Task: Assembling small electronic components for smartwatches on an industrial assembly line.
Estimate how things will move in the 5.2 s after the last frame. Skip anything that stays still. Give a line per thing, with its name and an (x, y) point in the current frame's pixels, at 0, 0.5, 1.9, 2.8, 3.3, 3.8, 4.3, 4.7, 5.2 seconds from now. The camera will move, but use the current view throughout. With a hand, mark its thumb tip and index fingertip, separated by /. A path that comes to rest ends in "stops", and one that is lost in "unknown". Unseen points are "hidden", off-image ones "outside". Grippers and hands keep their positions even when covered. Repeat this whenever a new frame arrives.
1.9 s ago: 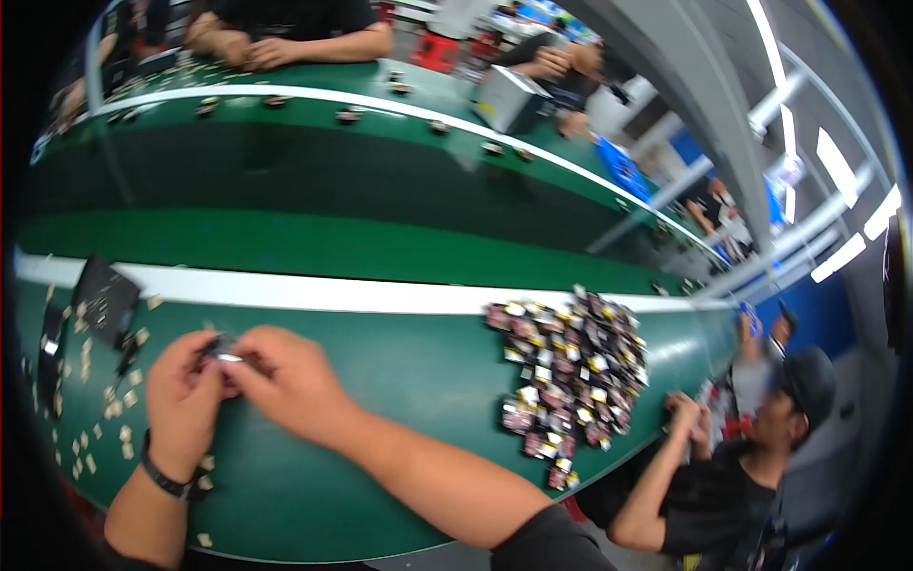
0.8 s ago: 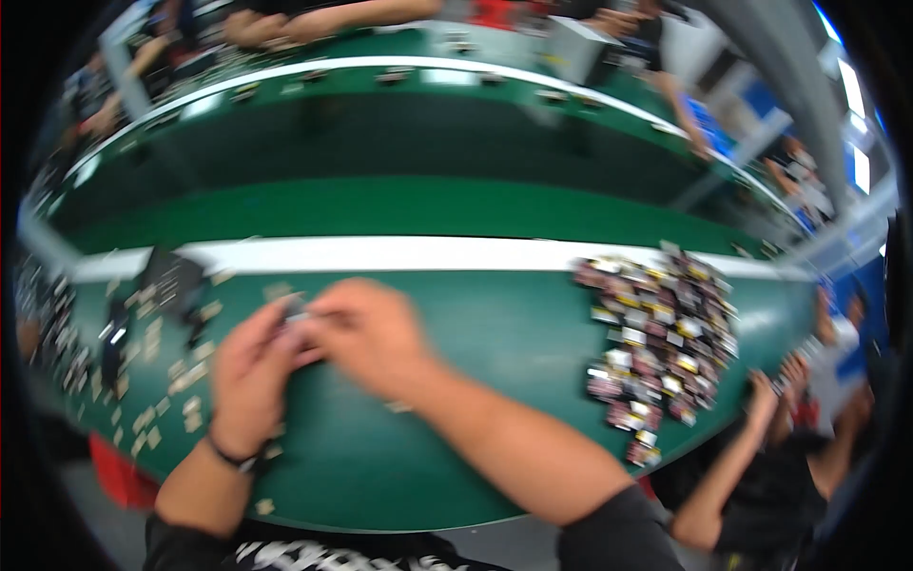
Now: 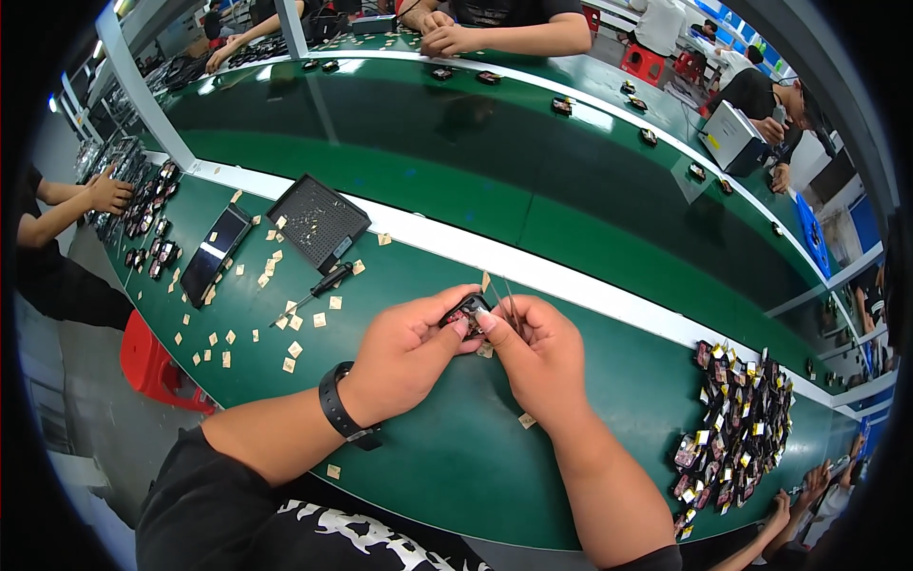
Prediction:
metal tweezers: (509, 310) (527, 306) (468, 365) (575, 399) (627, 412) (664, 504) (673, 506) (679, 505) (691, 511)
black smartwatch case with circuit board: (466, 315) (467, 327) (451, 317) (193, 280) (183, 298) hidden hidden hidden hidden
left hand: (465, 327)/(481, 287) (462, 339)/(478, 299) (433, 316)/(457, 296) (185, 277)/(190, 266) (176, 302)/(177, 289) (154, 266)/(152, 265) (272, 437)/(275, 433) (320, 461)/(330, 461) (323, 465)/(334, 463)
right hand: (486, 319)/(492, 323) (485, 318)/(495, 313) (451, 368)/(456, 318) (524, 322)/(560, 352) (612, 398)/(632, 408) (659, 498)/(699, 499) (668, 508)/(688, 500) (673, 505)/(687, 501) (687, 503)/(693, 502)

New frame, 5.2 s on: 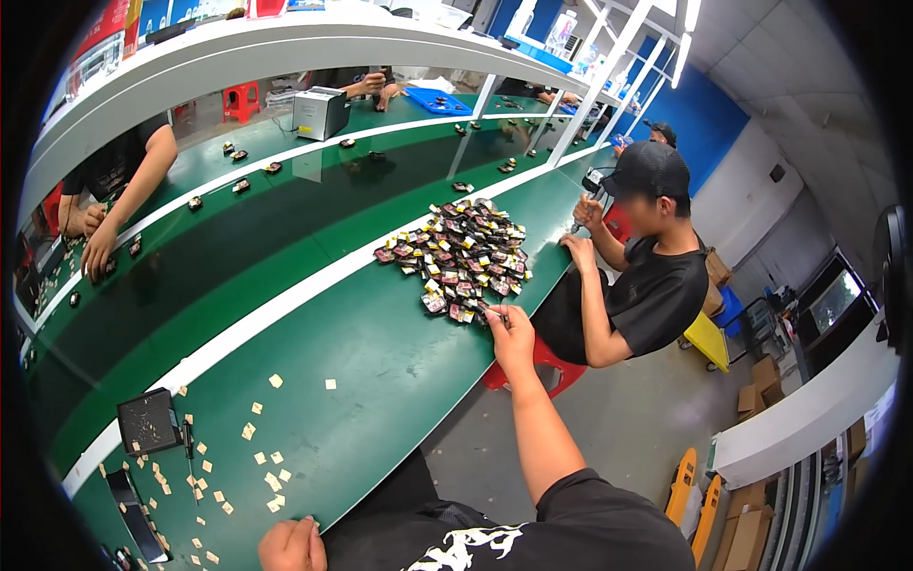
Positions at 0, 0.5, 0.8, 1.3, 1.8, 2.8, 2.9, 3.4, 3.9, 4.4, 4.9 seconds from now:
metal tweezers: (498, 314) (488, 316) (403, 426) (370, 500) (358, 511) (345, 484) (347, 485) (340, 490) (429, 416) (499, 348) (505, 315)
black smartwatch case with circuit board: (492, 311) (477, 312) (343, 449) (291, 494) (299, 495) (298, 495) (299, 496) (299, 500) (299, 500) (246, 532) (239, 524)
black smartwatch case with circuit board: hidden hidden (487, 331) (487, 331) (487, 331) (487, 331) (487, 331) (487, 331) (487, 331) (490, 331) (502, 310)
left hand: (312, 534)/(311, 524) (317, 533)/(311, 525) (297, 487)/(322, 465) (306, 499)/(293, 477) (309, 500)/(300, 489) (308, 500)/(299, 488) (308, 500)/(299, 489) (314, 507)/(301, 494) (310, 512)/(296, 497) (252, 537)/(232, 519) (259, 543)/(237, 497)
right hand: (489, 315)/(492, 311) (468, 314)/(468, 311) (372, 439)/(364, 426) (354, 493)/(354, 500) (335, 498)/(343, 501) (327, 492)/(324, 485) (328, 494)/(325, 487) (322, 500)/(318, 492) (309, 497)/(320, 490) (475, 357)/(492, 336) (494, 322)/(505, 305)

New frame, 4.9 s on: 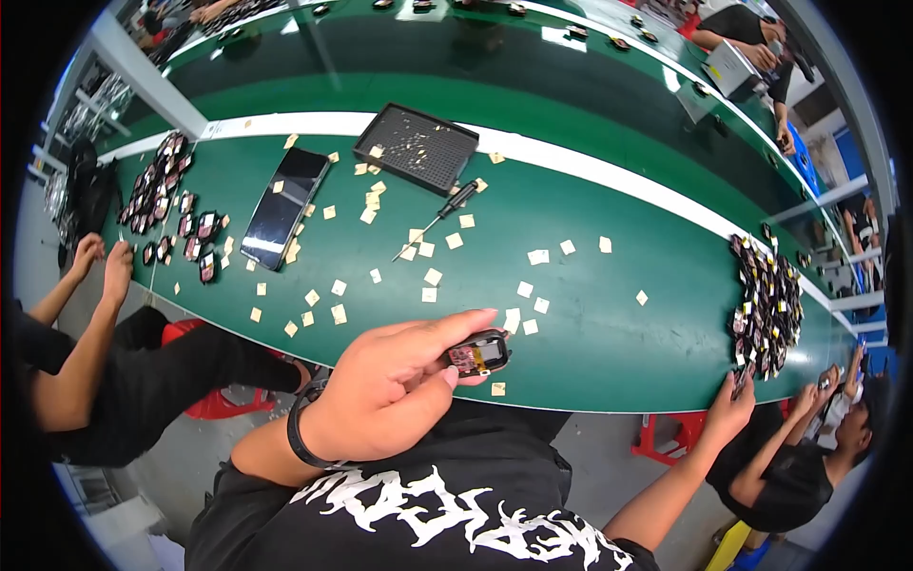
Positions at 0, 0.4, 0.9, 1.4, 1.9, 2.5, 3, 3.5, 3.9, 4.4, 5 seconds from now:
metal tweezers: (740, 383) hidden hidden hidden hidden hidden hidden (654, 398) (539, 425) (542, 415) (574, 390)
black smartwatch case with circuit board: (478, 354) (420, 349) (214, 269) (225, 263) (225, 263) (225, 263) (225, 263) hidden hidden hidden hidden
black smartwatch case with circuit board: (742, 377) (730, 377) (693, 364) (548, 399) (524, 372) (520, 365) (503, 357) (519, 363) stops
left hand: (446, 374)/(485, 314) (406, 359)/(442, 318) (222, 271)/(216, 259) (431, 357)/(441, 318) (516, 385)/(535, 352) (509, 375)/(528, 350) stops
right hand: (731, 378)/(747, 375) (720, 376)/(739, 372) (687, 369)/(710, 350) (526, 412)/(572, 375) (560, 407)/(574, 434) (540, 405)/(561, 435) unknown

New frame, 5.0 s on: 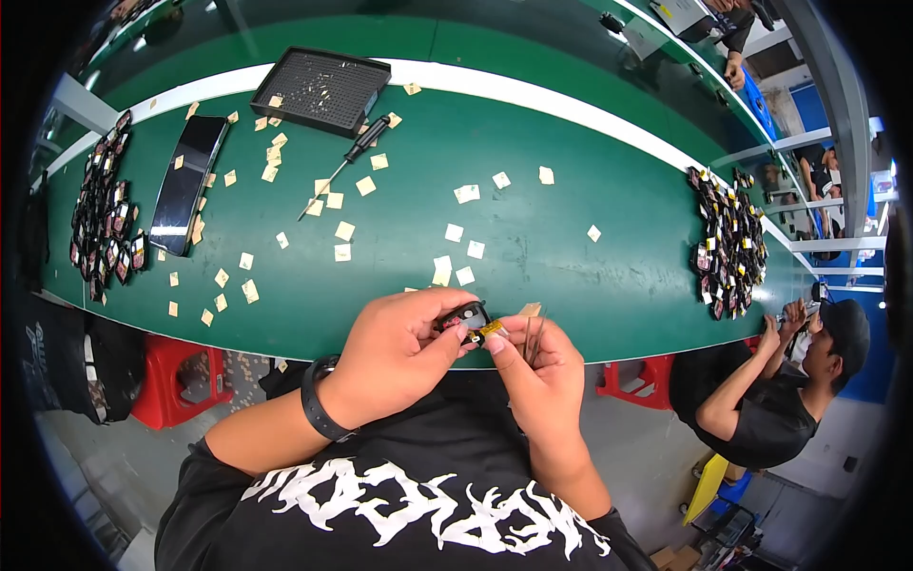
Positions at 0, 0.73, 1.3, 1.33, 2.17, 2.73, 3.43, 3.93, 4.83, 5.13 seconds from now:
metal tweezers: (532, 343) (521, 355) (535, 328) (537, 327) hidden hidden hidden hidden (411, 340) (406, 339)
black smartwatch case with circuit board: (465, 323) (471, 330) (470, 331) (471, 331) (256, 267) (139, 243) (138, 255) stops
black smartwatch case with circuit board: hidden hidden hidden hidden hidden hidden (387, 319) (370, 294) (378, 302) (381, 303)
left hand: (458, 332)/(474, 307) (462, 338)/(476, 316) (456, 340)/(478, 310) (457, 341)/(479, 311) (268, 276)/(276, 237) (147, 248)/(138, 224) (390, 316)/(433, 308) (374, 311)/(398, 267) (363, 314)/(390, 277) (366, 312)/(394, 281)
right hand: (491, 342)/(505, 311) (491, 351)/(499, 351) (483, 336)/(497, 325) (485, 336)/(502, 324) (708, 293)/(724, 284) (694, 294)/(698, 281) (413, 366)/(396, 351) (465, 302)/(455, 373) (391, 331)/(407, 336) (393, 330)/(411, 333)

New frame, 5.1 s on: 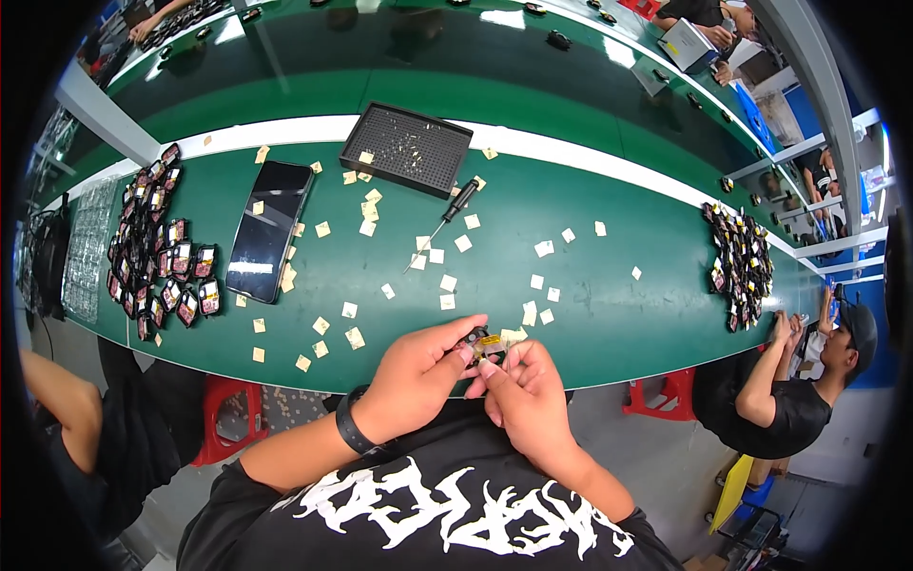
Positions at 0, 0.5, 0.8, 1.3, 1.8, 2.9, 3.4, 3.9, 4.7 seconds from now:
metal tweezers: (498, 371) (499, 365) (511, 361) (518, 361) (529, 337) hidden hidden hidden (541, 431)
black smartwatch case with circuit board: (481, 343) (472, 347) (473, 349) (470, 347) (475, 350) (166, 239) (189, 194) stops
black smartwatch case with circuit board: hidden hidden hidden hidden hidden hidden (601, 336) (566, 350) (479, 383)
black smartwatch case with circuit board: hidden hidden hidden hidden hidden hidden (603, 313) (572, 328) (567, 327)
left hand: (463, 351)/(483, 323) (472, 353)/(488, 327) (471, 355)/(489, 326) (467, 357)/(487, 330) (474, 368)/(495, 340) (168, 237)/(159, 228) (182, 193)/(172, 186) (219, 221)/(209, 203) (483, 358)/(509, 350)
right hand: (487, 365)/(500, 366) (502, 368)/(496, 341) (499, 369)/(500, 351) (483, 358)/(484, 346) (482, 353)/(503, 335) (715, 281)/(717, 261) (610, 335)/(604, 321) (575, 356)/(558, 352) (526, 397)/(529, 393)

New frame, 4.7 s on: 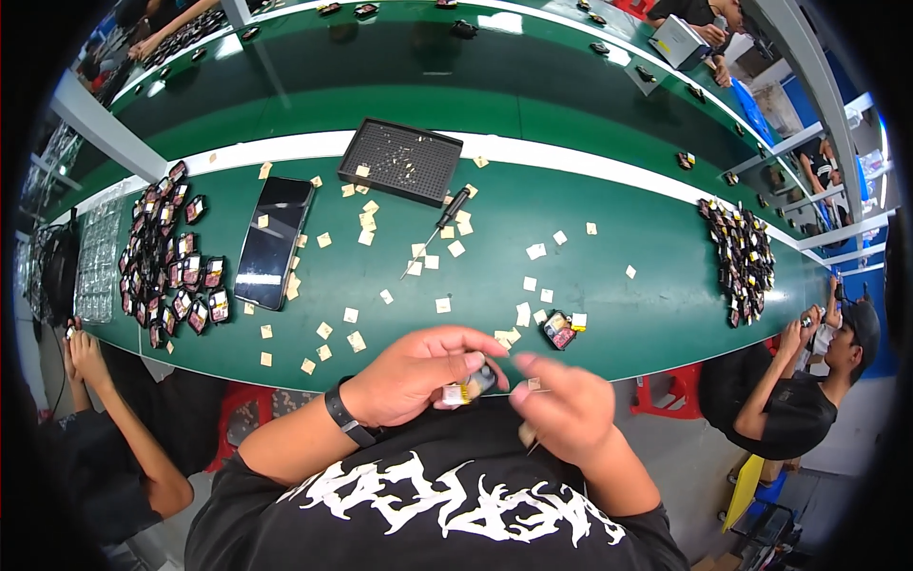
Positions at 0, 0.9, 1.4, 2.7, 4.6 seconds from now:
metal tweezers: (532, 428) (502, 403) (500, 391) (519, 390) (595, 450)
black smartwatch case with circuit board: (472, 383) (467, 354) (468, 355) (478, 371) (536, 404)
left hand: (475, 358)/(501, 351) (454, 363)/(466, 341) (461, 365)/(471, 338) (471, 376)/(488, 348) (506, 414)/(548, 376)
right hand: (519, 396)/(518, 391) (485, 375)/(493, 372) (489, 374)/(507, 373) (502, 391)/(503, 376) (587, 451)/(580, 433)

